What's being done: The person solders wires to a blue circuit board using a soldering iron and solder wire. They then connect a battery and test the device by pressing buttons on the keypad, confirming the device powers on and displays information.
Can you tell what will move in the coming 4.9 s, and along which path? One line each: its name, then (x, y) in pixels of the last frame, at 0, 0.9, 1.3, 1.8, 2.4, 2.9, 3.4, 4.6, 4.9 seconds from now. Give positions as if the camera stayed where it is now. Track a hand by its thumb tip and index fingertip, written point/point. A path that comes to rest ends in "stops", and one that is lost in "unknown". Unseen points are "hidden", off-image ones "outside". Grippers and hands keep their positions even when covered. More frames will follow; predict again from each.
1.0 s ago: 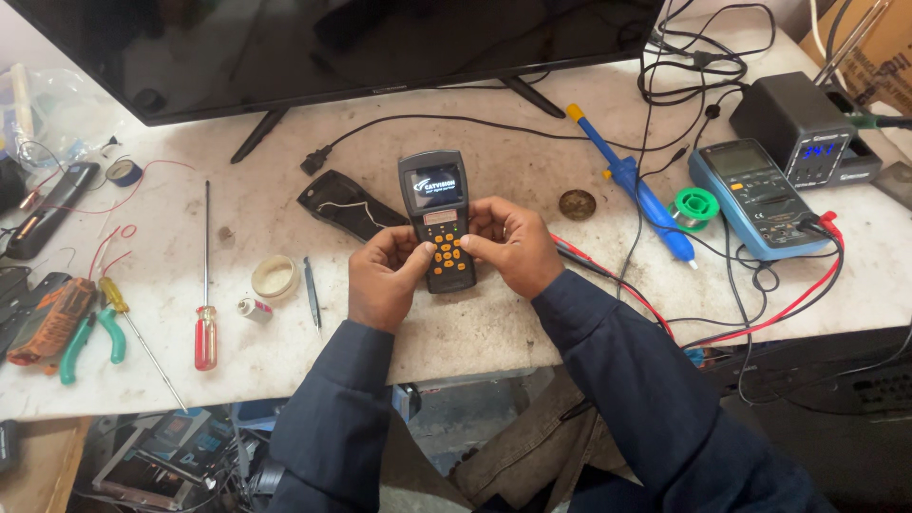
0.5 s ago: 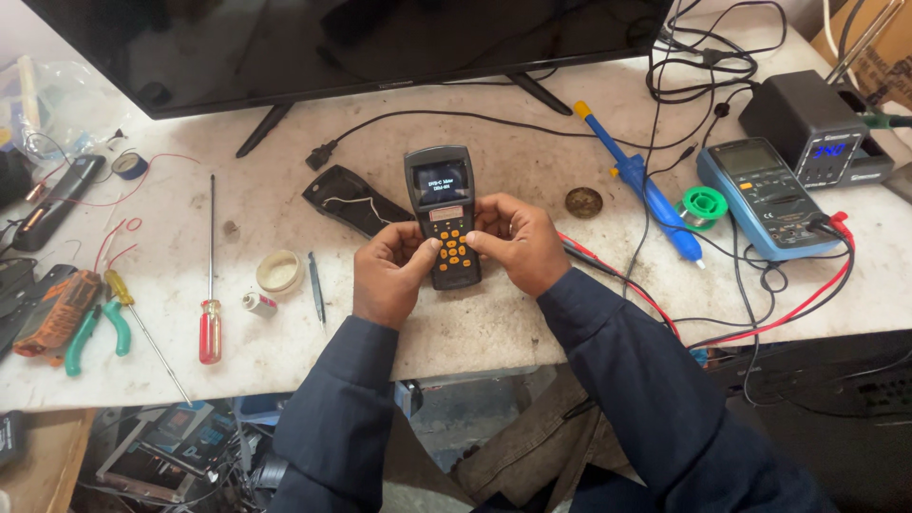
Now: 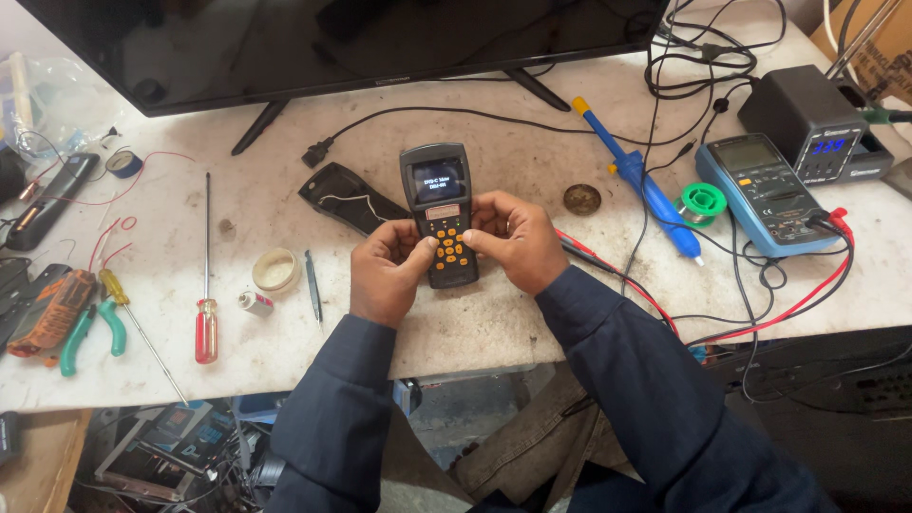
right hand: (456, 230)/(450, 200) (452, 228)/(446, 198) (450, 228)/(446, 197) (451, 229)/(447, 198) (448, 243)/(452, 201) (450, 242)/(456, 202) (451, 243)/(457, 204) (450, 246)/(456, 206) (432, 246)/(434, 202)

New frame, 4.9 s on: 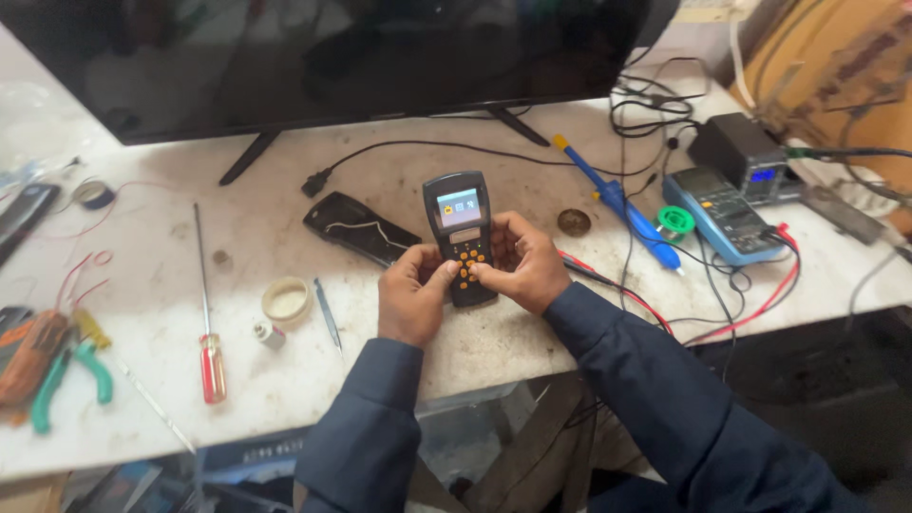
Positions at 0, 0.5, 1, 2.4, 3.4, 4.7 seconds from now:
left hand: (459, 253)/(458, 244) (457, 244)/(453, 235) (482, 241)/(479, 229) (465, 241)/(461, 231) (465, 251)/(460, 235) (468, 252)/(462, 238)
right hand: (468, 265)/(468, 225) (448, 260)/(453, 216) (462, 260)/(470, 221) (481, 263)/(481, 220) stops

